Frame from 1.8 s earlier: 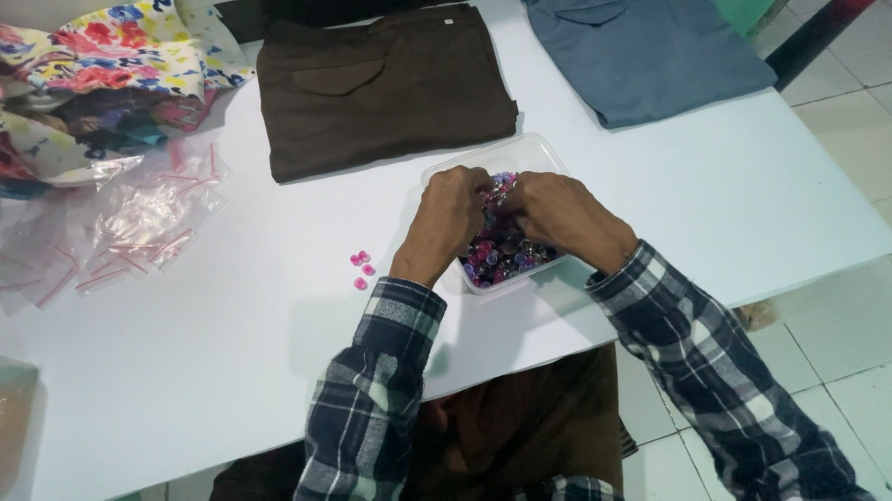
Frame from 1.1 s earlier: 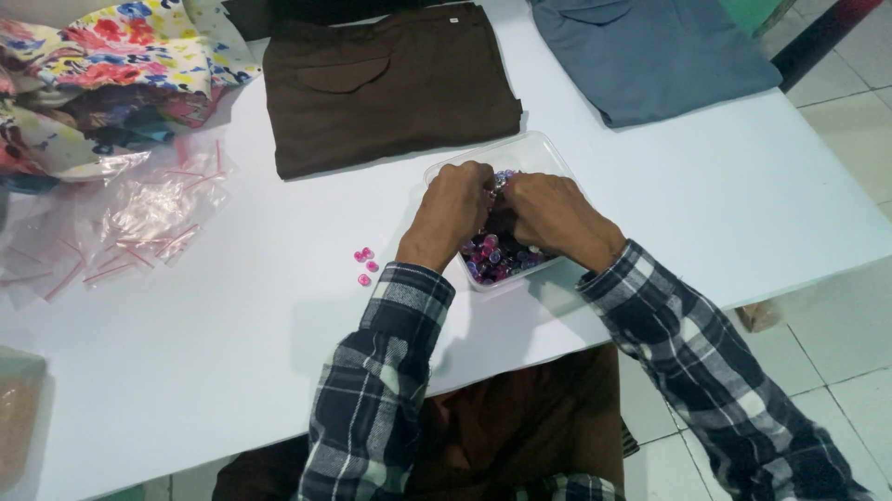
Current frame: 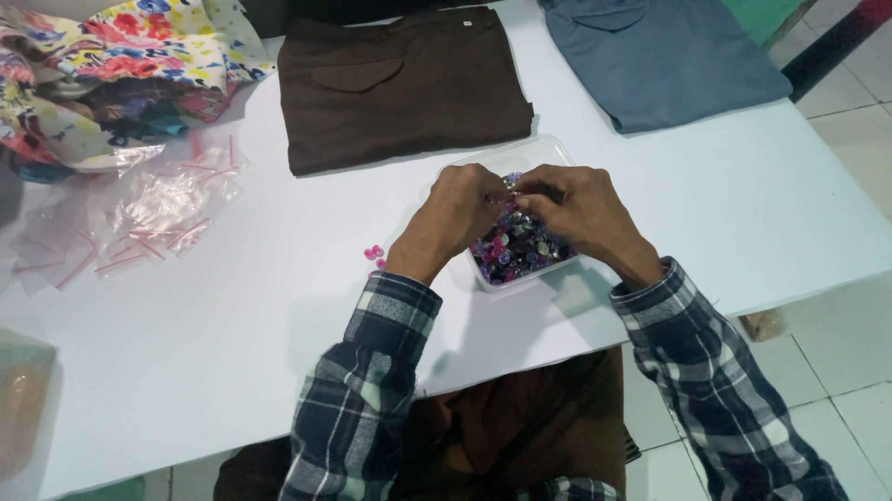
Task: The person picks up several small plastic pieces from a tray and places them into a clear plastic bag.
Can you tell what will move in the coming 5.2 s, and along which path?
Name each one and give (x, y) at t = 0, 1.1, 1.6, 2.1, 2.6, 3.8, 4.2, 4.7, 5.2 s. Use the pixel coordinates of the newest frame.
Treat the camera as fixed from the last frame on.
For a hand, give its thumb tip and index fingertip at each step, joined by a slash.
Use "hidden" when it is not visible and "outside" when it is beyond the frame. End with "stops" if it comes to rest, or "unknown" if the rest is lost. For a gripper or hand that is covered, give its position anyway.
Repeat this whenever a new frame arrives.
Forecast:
pink plastic bead: hidden (375, 285) (375, 299) (372, 263) hidden (369, 258) stops
pink plastic bead: (511, 200) (402, 281) (400, 291) (383, 259) hidden (380, 266) stops
left hand: (494, 207)/(511, 197) (376, 296)/(377, 279) (368, 302)/(373, 295) (367, 269)/(360, 259) (401, 254)/(394, 249) (492, 229)/(505, 223) (499, 218)/(510, 213) (477, 208)/(486, 184) (364, 289)/(366, 282)
right hand: (520, 200)/(511, 185) (400, 286)/(385, 275) (398, 290)/(395, 281) (378, 264)/(382, 247) (460, 260)/(448, 247) (548, 208)/(531, 196) (536, 209)/(523, 197) (533, 203)/(525, 187) (396, 288)/(384, 283)

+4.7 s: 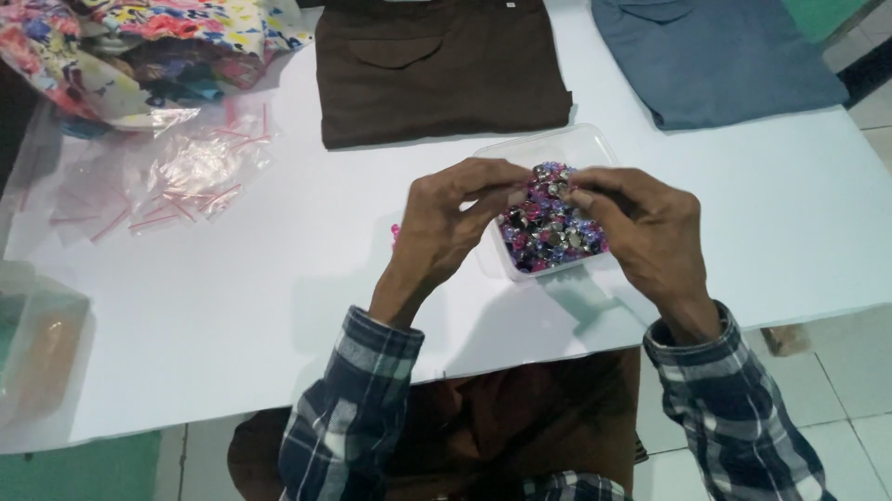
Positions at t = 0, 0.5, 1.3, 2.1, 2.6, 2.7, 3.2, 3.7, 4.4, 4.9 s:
small clear zip bag: hidden hidden hidden hidden hidden hidden hidden hidden (192, 205) (192, 168)
left hand: (521, 195)/(533, 172) (391, 270)/(394, 263) (394, 265)/(393, 258) (398, 265)/(395, 258) (396, 273)/(392, 267) (388, 276)/(382, 272) (181, 248)/(169, 220) (191, 251)/(174, 218) (155, 230)/(122, 216) (207, 169)/(199, 156)
right hand: (577, 194)/(571, 178) (424, 271)/(413, 265) (407, 264)/(409, 251) (412, 254)/(415, 241) (408, 262)/(414, 244) (403, 269)/(410, 248) (218, 223)/(201, 209) (203, 208)/(202, 208) (190, 186)/(196, 183) (193, 161)/(188, 155)

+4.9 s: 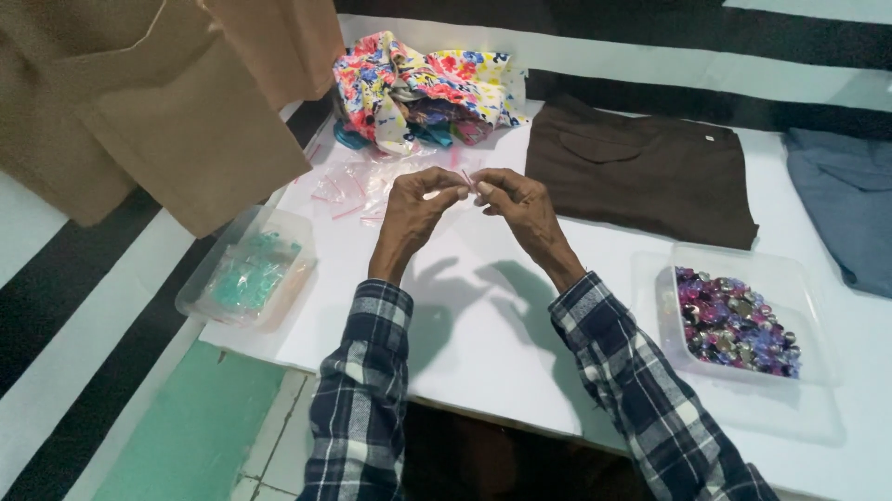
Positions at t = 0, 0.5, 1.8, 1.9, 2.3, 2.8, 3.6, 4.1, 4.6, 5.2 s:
small clear zip bag: (467, 188) (515, 204) (525, 213) (521, 219) (517, 231) (524, 226) (526, 239) (541, 254) (539, 261) (541, 267)
left hand: (475, 191)/(471, 181) (506, 187)/(480, 180) (535, 217)/(522, 207) (529, 219)/(519, 212) (504, 235)/(515, 216) (499, 234)/(511, 214) (507, 220)/(521, 215) (528, 236)/(538, 237) (530, 241)/(535, 244) (531, 245)/(535, 257)
right hand: (478, 184)/(468, 178) (519, 208)/(519, 206) (530, 217)/(529, 203) (524, 230)/(521, 210) (525, 238)/(529, 222) (532, 235)/(529, 228) (540, 240)/(527, 226) (553, 259)/(553, 253) (575, 308)/(573, 292) (585, 299)/(582, 287)

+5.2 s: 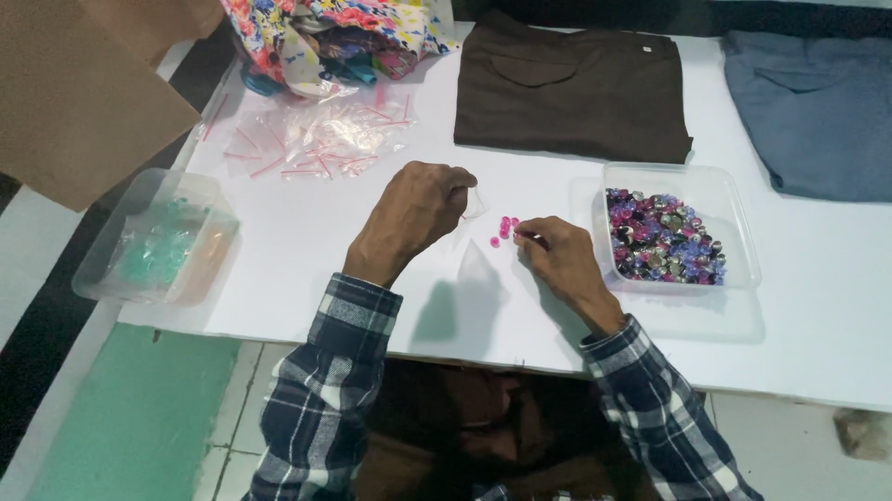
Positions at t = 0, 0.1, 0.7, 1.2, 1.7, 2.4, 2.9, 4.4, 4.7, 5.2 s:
small clear zip bag: (470, 212) (469, 213) (479, 216) (492, 221) (465, 210) (474, 223) (479, 223) (477, 221) (470, 217) (465, 218)
pink plastic bead: (514, 221) (514, 221) (514, 221) (514, 221) (514, 221) (521, 216) (486, 201) hidden hidden hidden
pink plastic bead: hidden hidden hidden hidden (519, 229) hidden hidden (476, 196) (488, 212) (488, 212)
left hand: (456, 189)/(463, 202) (456, 191)/(459, 205) (476, 186)/(482, 191) (483, 185)/(489, 191) (453, 179)/(462, 188) (463, 194)/(464, 213) (470, 195)/(478, 199) (466, 196)/(475, 191) (456, 191)/(465, 192) (453, 193)/(461, 198)
right hand: (522, 240)/(518, 228) (519, 226)/(517, 213) (486, 201)/(477, 187) (507, 199)/(491, 189) (530, 198)/(519, 184) (523, 213)/(520, 195) (494, 204)/(489, 190) (487, 199)/(471, 186) (509, 200)/(499, 188) (510, 224)/(506, 209)

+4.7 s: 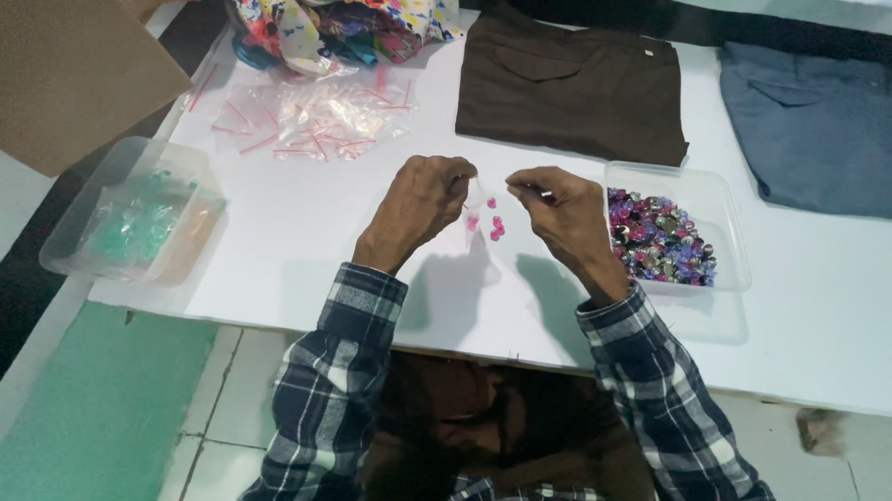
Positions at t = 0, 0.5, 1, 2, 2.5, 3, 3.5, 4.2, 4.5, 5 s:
small clear zip bag: (472, 206) (469, 206) (469, 205) (464, 207) (461, 207) (483, 208) (467, 209) (491, 212) (515, 216) (482, 203)
pink plastic bead: (496, 221) (496, 221) (496, 221) (496, 221) (496, 203) hidden hidden hidden hidden hidden
left hand: (461, 179)/(469, 181) (457, 181)/(465, 187) (457, 178)/(466, 184) (454, 177)/(461, 186) (449, 181)/(454, 191) (467, 175)/(475, 186) (454, 176)/(463, 181) (473, 181)/(488, 184) (493, 182)/(487, 160) (472, 198)/(477, 185)
right hand: (516, 191)/(506, 178) (513, 216)/(510, 200) (512, 189)/(502, 176) (502, 187)/(493, 176) (498, 204)/(494, 196) (504, 184)/(496, 172) (495, 200)/(496, 188) (496, 194)/(486, 168) (504, 180)/(503, 177) (498, 179)/(492, 179)

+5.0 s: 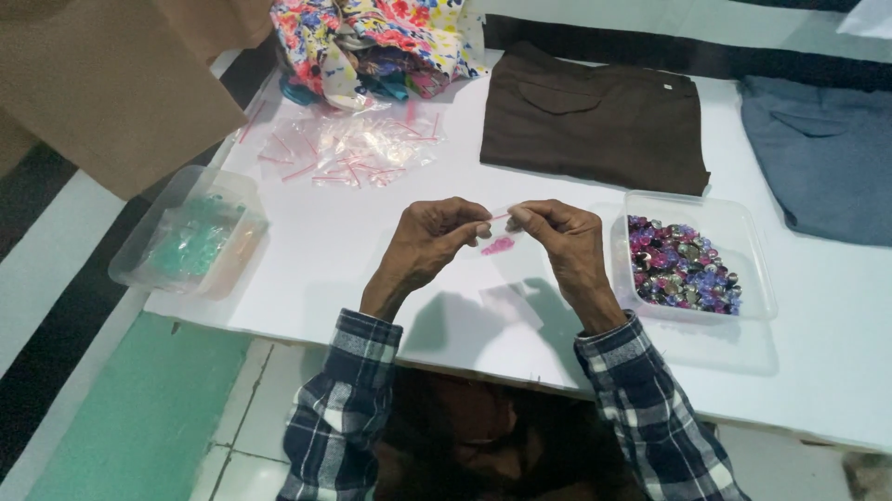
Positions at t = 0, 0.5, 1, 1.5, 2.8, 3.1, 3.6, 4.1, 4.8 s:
small clear zip bag: (498, 234) (434, 258) (170, 256) (120, 264) (259, 243) (259, 243) hidden hidden hidden
left hand: (490, 227)/(495, 216) (457, 234)/(456, 232) (205, 239)/(206, 232) (142, 290)/(78, 256) (539, 208)/(545, 191) (644, 252)/(664, 246) (637, 254)/(643, 259) (652, 235)/(665, 240) (643, 254)/(657, 252)
right hand: (515, 210)/(509, 210) (471, 235)/(470, 211) (257, 231)/(269, 208) (195, 242)/(182, 219) (574, 203)/(570, 183) (699, 262)/(681, 252) (705, 266)/(689, 259) (718, 256)/(702, 242) (709, 262)/(697, 246)

